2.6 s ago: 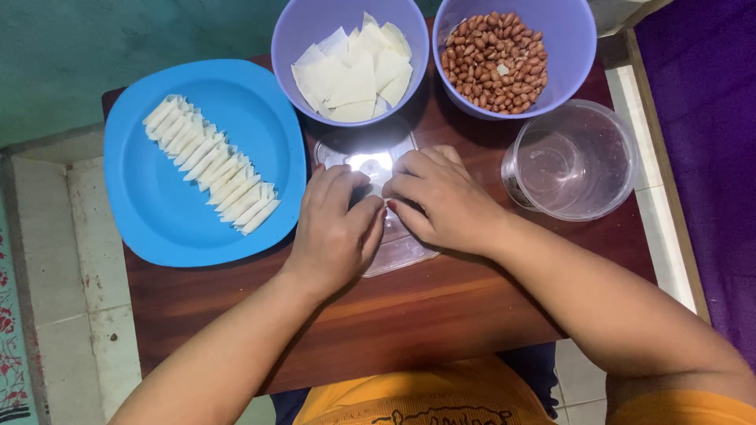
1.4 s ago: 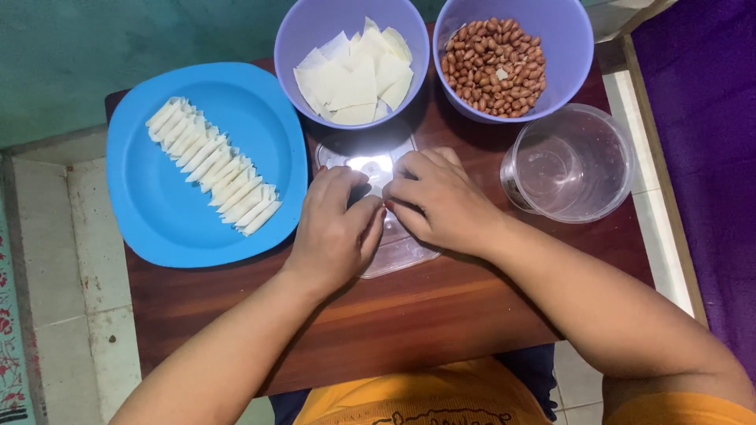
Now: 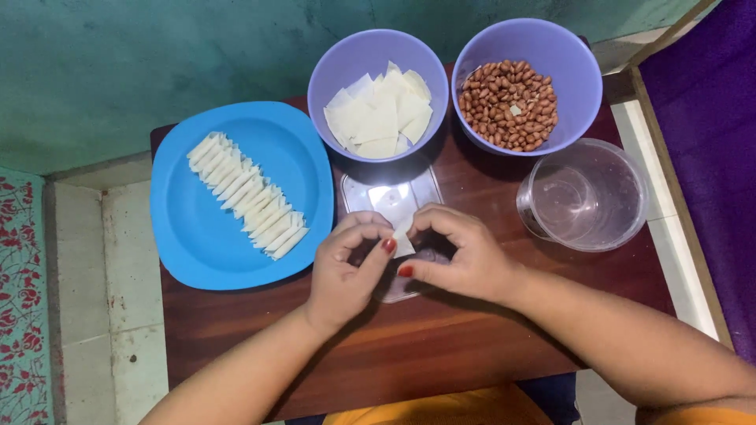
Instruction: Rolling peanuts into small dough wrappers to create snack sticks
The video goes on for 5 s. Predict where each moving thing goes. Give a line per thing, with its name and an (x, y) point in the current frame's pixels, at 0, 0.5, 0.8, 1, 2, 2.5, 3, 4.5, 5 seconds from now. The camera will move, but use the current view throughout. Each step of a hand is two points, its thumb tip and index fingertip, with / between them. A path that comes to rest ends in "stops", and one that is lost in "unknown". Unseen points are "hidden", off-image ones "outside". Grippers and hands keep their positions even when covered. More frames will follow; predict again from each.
rolled white dough stick: (402, 242) (407, 235) (408, 239) (409, 241) (414, 242) (405, 247) (397, 249) (255, 181) (243, 199)
left hand: (392, 241)/(393, 239) (399, 241)/(405, 243) (398, 245)/(408, 246) (402, 250)/(410, 247) (405, 262)/(410, 252) (403, 254)/(406, 248) (403, 256)/(396, 248) (249, 191)/(250, 196) (232, 206)/(233, 207)
right hand: (398, 269)/(410, 242) (401, 245)/(410, 237) (401, 251)/(397, 229) (401, 251)/(395, 239) (399, 254)/(400, 241) (406, 244)/(402, 224) (407, 253)/(402, 233) (422, 225)/(407, 217) (416, 230)/(402, 232)

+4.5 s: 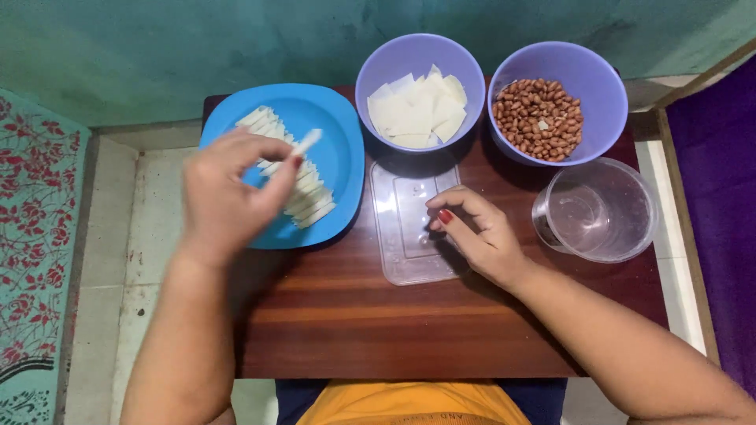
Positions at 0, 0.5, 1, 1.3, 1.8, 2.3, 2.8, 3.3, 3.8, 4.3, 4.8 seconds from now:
rolled white dough stick: (302, 146) (282, 166) (294, 174) (293, 173) (294, 171) (294, 171) hidden hidden hidden hidden hidden
thin square dough wrapper: hidden hidden hidden hidden hidden hidden hidden hidden (425, 66) (421, 81) (428, 87)
left hand: (295, 155)/(296, 158) (271, 172)/(272, 172) (290, 180)/(288, 180) (289, 180)/(288, 180) (288, 179)/(290, 180) (286, 174)/(288, 174) (359, 151)/(363, 146) (415, 103)/(404, 114) (391, 82)/(401, 77) (402, 85)/(424, 69) (420, 85)/(415, 82)
right hand: (443, 212)/(430, 204) (437, 215)/(423, 215) (432, 215)/(419, 217) (431, 215)/(420, 217) (429, 216)/(418, 218) (427, 219)/(417, 223) (420, 231)/(415, 237) (426, 227)/(420, 234) (427, 230)/(426, 241) stops

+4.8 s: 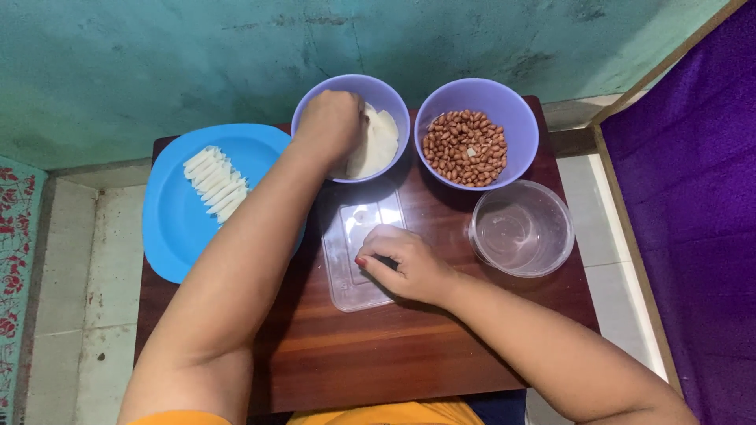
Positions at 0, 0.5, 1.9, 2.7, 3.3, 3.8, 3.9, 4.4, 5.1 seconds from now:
thin square dough wrapper: (367, 119) (372, 121) (343, 135) (335, 124) (312, 93) (325, 107) (326, 107) (314, 109) (331, 165)
white square dough wrapper: hidden hidden (357, 134) (354, 118) (335, 88) (344, 101) (344, 101) (353, 116) (355, 128)
left hand: (360, 117)/(356, 115) (370, 142)/(363, 132) (325, 147)/(330, 153) (301, 122)/(321, 87) (315, 125)/(275, 64) (314, 110)/(318, 100) (315, 112)/(319, 104) (297, 106)/(298, 104) (307, 146)/(317, 131)
right hand: (359, 257)/(359, 265) (358, 259)/(358, 264) (344, 112)/(358, 66) (350, 109)/(339, 65) (317, 125)/(314, 109) (322, 115)/(329, 103) (321, 119)/(329, 102) (358, 127)/(347, 90) (322, 175)/(314, 138)

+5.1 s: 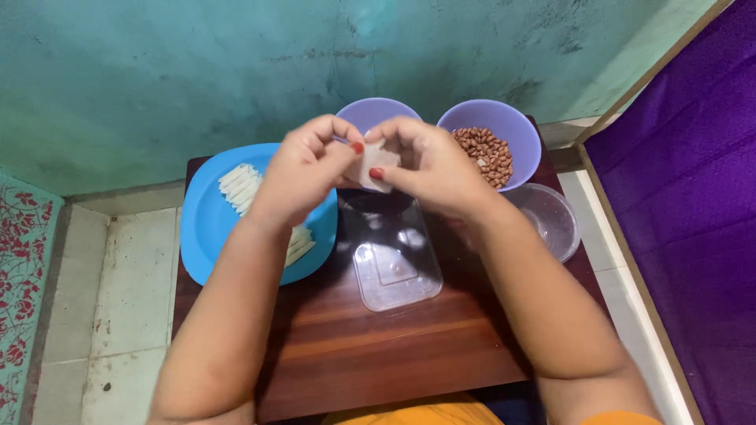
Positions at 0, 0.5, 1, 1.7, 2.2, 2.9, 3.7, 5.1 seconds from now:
thin square dough wrapper: (376, 165) (396, 236) (393, 249) (392, 252) (391, 253) (392, 247) (394, 251) (396, 256)
left hand: (354, 150)/(362, 137) (382, 235)/(377, 216) (388, 258)/(397, 261) (370, 248)/(389, 254) (384, 272)/(386, 269) (388, 275)/(387, 261) (384, 286)/(387, 263) (382, 302)/(389, 268)
right hand: (370, 173)/(363, 142) (404, 229)/(400, 232) (421, 225)/(401, 214) (402, 241)/(391, 232) (402, 251)/(400, 244) (409, 245)/(401, 237) (479, 152)/(463, 149) (459, 160)/(448, 153)

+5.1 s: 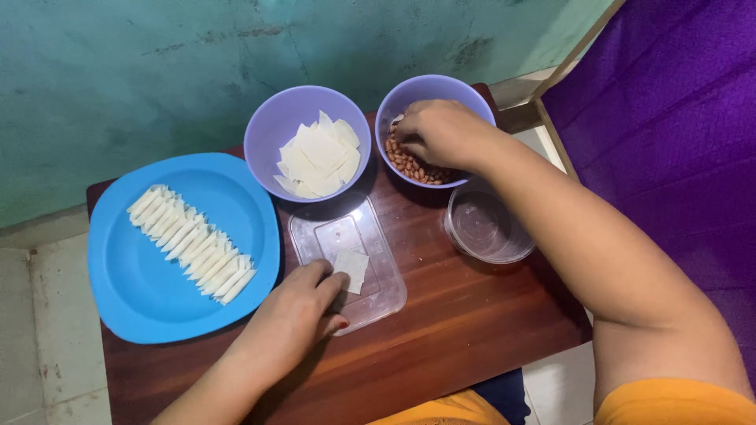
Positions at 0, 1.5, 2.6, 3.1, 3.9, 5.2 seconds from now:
left hand: (343, 325)/(345, 286) (351, 296)/(349, 284) (349, 293)/(349, 282) (349, 288)/(349, 281) stops
right hand: (408, 148)/(395, 140) (357, 285)/(354, 284) (355, 285)/(355, 282) (357, 287)/(355, 283) (353, 285)/(355, 281) (363, 277)/(355, 276)

